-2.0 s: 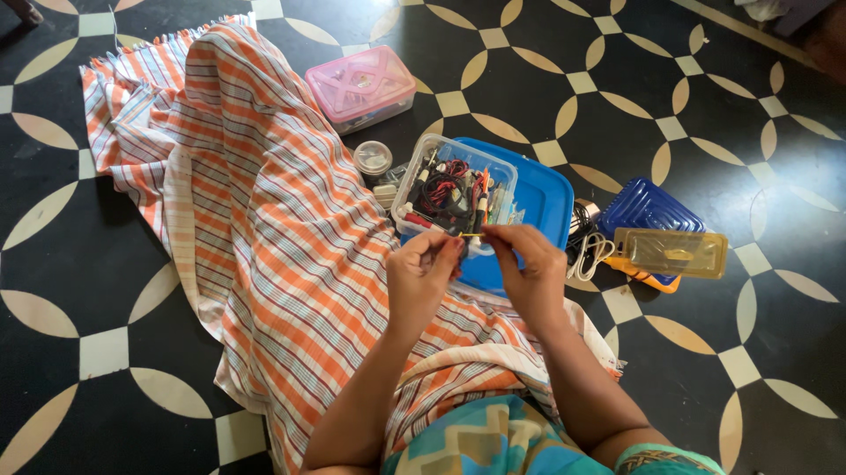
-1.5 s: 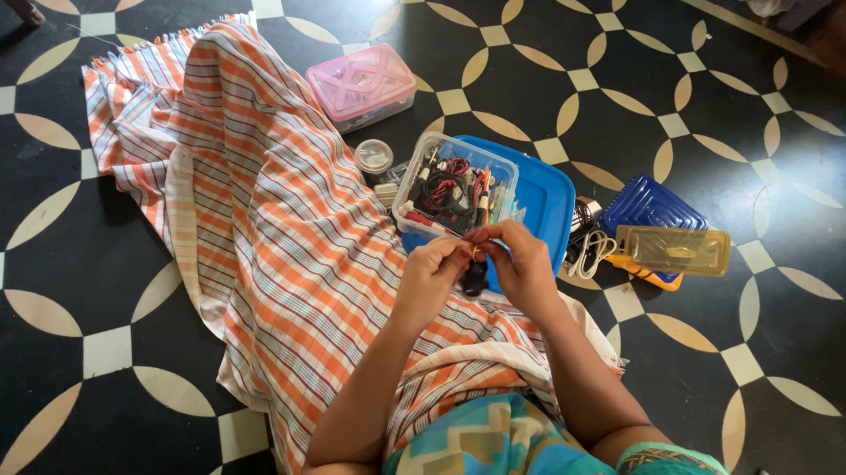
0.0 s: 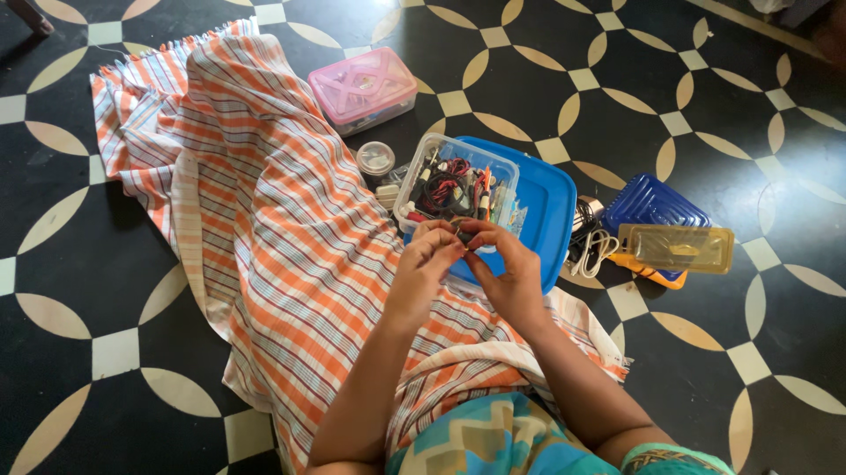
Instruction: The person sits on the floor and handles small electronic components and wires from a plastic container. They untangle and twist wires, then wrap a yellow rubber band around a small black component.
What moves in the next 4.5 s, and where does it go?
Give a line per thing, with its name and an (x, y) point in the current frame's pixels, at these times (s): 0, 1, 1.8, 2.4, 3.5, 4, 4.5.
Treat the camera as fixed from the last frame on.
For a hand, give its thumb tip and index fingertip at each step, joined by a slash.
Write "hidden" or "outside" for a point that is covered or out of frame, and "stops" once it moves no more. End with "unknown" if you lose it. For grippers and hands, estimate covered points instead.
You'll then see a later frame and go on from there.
small black component with yellow wire: (464, 240) (482, 254) (455, 235) (449, 234) (441, 234) (494, 268) (476, 258)
left hand: (458, 247)/(460, 251) (484, 253)/(478, 228) (465, 249)/(469, 222) (463, 245)/(462, 219) (436, 236)/(434, 215) (473, 258)/(479, 246) (453, 244)/(461, 236)
right hand: (466, 254)/(475, 243) (493, 242)/(491, 243) (496, 247)/(495, 256) (522, 236)/(514, 240) (465, 281)/(462, 266) (514, 226)/(504, 235) (525, 226)/(511, 230)

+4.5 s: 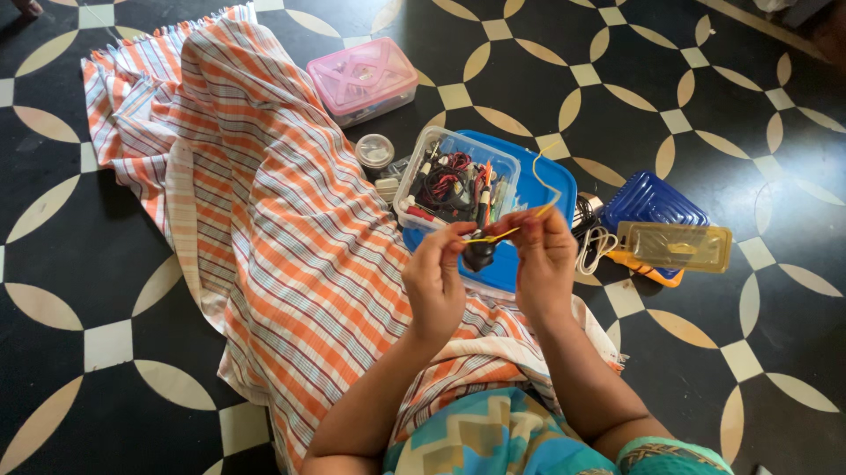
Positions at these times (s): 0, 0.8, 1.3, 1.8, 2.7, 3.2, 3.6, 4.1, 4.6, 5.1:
small black component with yellow wire: (477, 253) (460, 249) (473, 257) (481, 248) (466, 262) (454, 282) (451, 286) (462, 280) (466, 284) (499, 255)
left hand: (454, 239)/(463, 230) (428, 232)/(427, 234) (431, 230)/(432, 233) (464, 241)/(450, 215) (428, 246)/(431, 244) (439, 246)/(442, 249) (430, 239)/(434, 245) (450, 240)/(451, 242) (431, 232)/(436, 233) (519, 273)/(497, 214)
right hand: (527, 221)/(513, 225) (459, 262)/(461, 238) (488, 247)/(474, 233) (493, 245)/(487, 221) (455, 269)/(453, 254) (456, 268)/(461, 264) (463, 269)/(461, 264) (463, 270)/(466, 263) (472, 267)/(475, 268) (519, 237)/(514, 235)

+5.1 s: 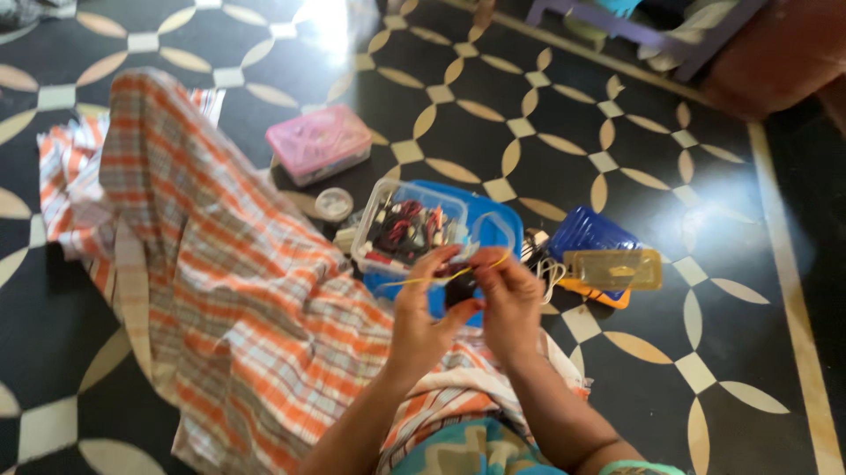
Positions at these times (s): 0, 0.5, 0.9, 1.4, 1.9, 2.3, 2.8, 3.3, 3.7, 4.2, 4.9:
small black component with yellow wire: (460, 288) (447, 289) (452, 291) (429, 280) (435, 280) (425, 307) (437, 284) (435, 285) (445, 288) (450, 302) (430, 285)
left hand: (479, 303)/(453, 250) (468, 287)/(457, 257) (474, 298)/(469, 268) (421, 272)/(431, 263) (430, 267)/(428, 258) (426, 272)/(428, 263) (434, 274)/(432, 268) (433, 287)/(432, 279) (439, 288)/(438, 279) (448, 292)/(451, 288) (421, 277)/(428, 273)
right hand: (477, 270)/(472, 268) (477, 263)/(474, 263) (502, 252)/(492, 256) (438, 277)/(439, 267) (459, 262)/(460, 252) (436, 293)/(431, 285) (444, 279)/(449, 261) (445, 279)/(442, 268) (451, 278)/(453, 269) (452, 291)/(455, 288) (490, 246)/(522, 219)

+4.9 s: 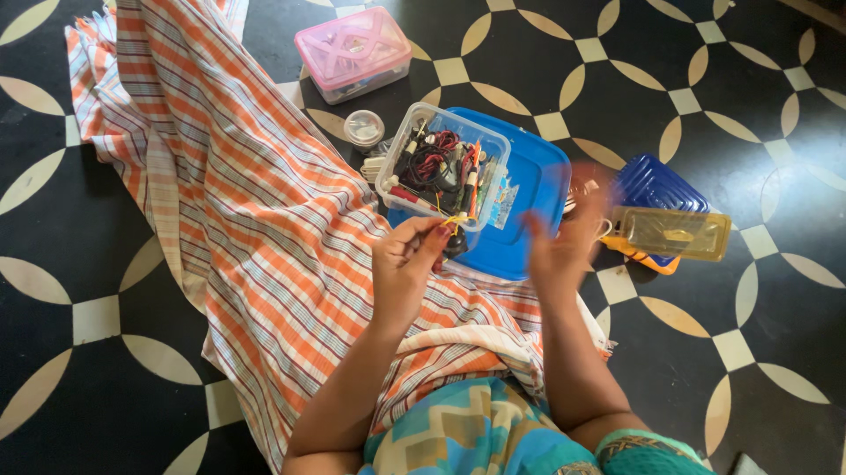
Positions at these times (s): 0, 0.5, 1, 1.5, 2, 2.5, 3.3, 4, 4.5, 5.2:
small black component with yellow wire: (452, 241) (471, 246) (473, 247) (457, 238) (440, 224) (456, 246) (454, 246) (449, 253) (444, 249) (413, 260)
left hand: (444, 231)/(452, 228) (450, 246)/(453, 241) (462, 249)/(465, 238) (446, 241)/(447, 230) (453, 242)/(454, 231) (482, 253)/(468, 211) (469, 253)/(453, 222) (471, 267)/(452, 238) (433, 236)/(430, 241) (398, 230)/(396, 237)
right hand: (526, 204)/(569, 176) (499, 219)/(500, 217) (505, 222)/(504, 221) (467, 247)/(467, 230) (465, 244)/(467, 231) (487, 228)/(484, 231) (470, 240)/(469, 235) (476, 259)/(472, 237) (460, 250)/(462, 239) (442, 256)/(448, 258)

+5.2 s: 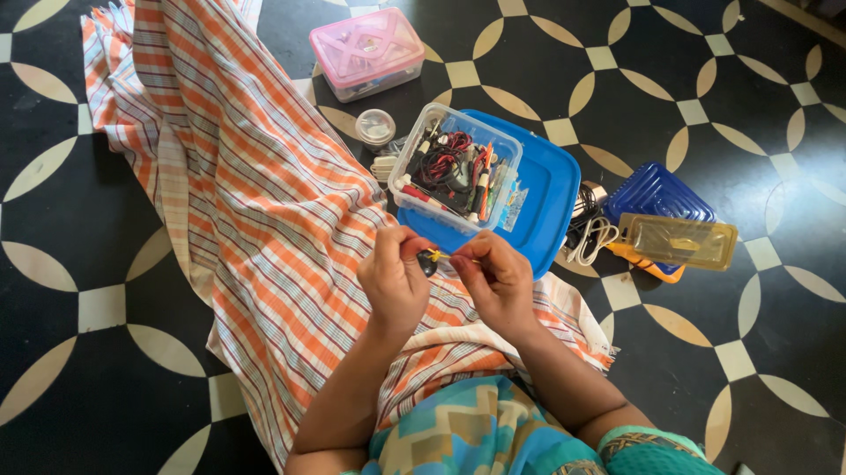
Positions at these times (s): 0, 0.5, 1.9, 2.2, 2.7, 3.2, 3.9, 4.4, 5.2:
small black component with yellow wire: (427, 261) (428, 244) (480, 198) (448, 230) (458, 261) (455, 252) (460, 270) (451, 241) (465, 266)
left hand: (414, 230)/(411, 238) (417, 208)/(411, 214) (434, 223)/(448, 228) (429, 222)/(441, 219) (467, 250)/(474, 240) (438, 225)/(447, 236) (452, 230)/(460, 258) (450, 236)/(455, 243) (461, 244)/(468, 249)
right hand: (456, 258)/(461, 260) (458, 249)/(460, 243) (495, 222)/(494, 220) (476, 258)/(458, 241) (479, 245)/(479, 240) (498, 232)/(535, 180) (468, 248)/(470, 224) (469, 245)/(473, 224) (478, 255)/(477, 221)

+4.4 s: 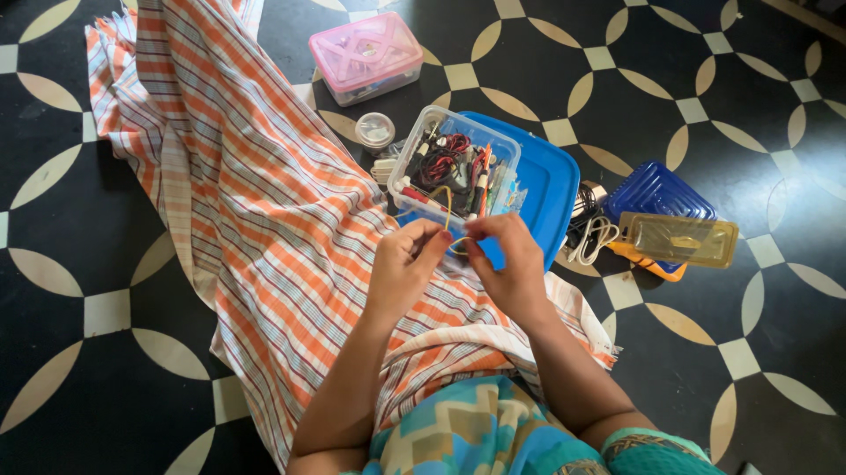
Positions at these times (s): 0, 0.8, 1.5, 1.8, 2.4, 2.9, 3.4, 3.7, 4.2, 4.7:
small black component with yellow wire: (447, 241) (461, 265) (469, 249) (483, 267) (449, 241) (482, 253) (476, 237) (480, 243) (447, 248) (456, 271)
left hand: (445, 236)/(451, 243) (457, 244)/(464, 248) (458, 242)/(454, 237) (481, 262)/(480, 243) (442, 226)/(444, 220) (453, 248)/(463, 242) (433, 239)/(436, 240) (425, 237)/(431, 240) (439, 225)/(454, 233) (459, 242)/(467, 249)
right hand: (464, 244)/(468, 224) (474, 254)/(472, 221) (505, 241)/(494, 231) (526, 227)/(496, 233) (520, 215)/(539, 205) (502, 220)/(499, 220) (536, 205)/(528, 213) (542, 204)/(536, 210) (476, 254)/(475, 250) (476, 226)/(472, 230)

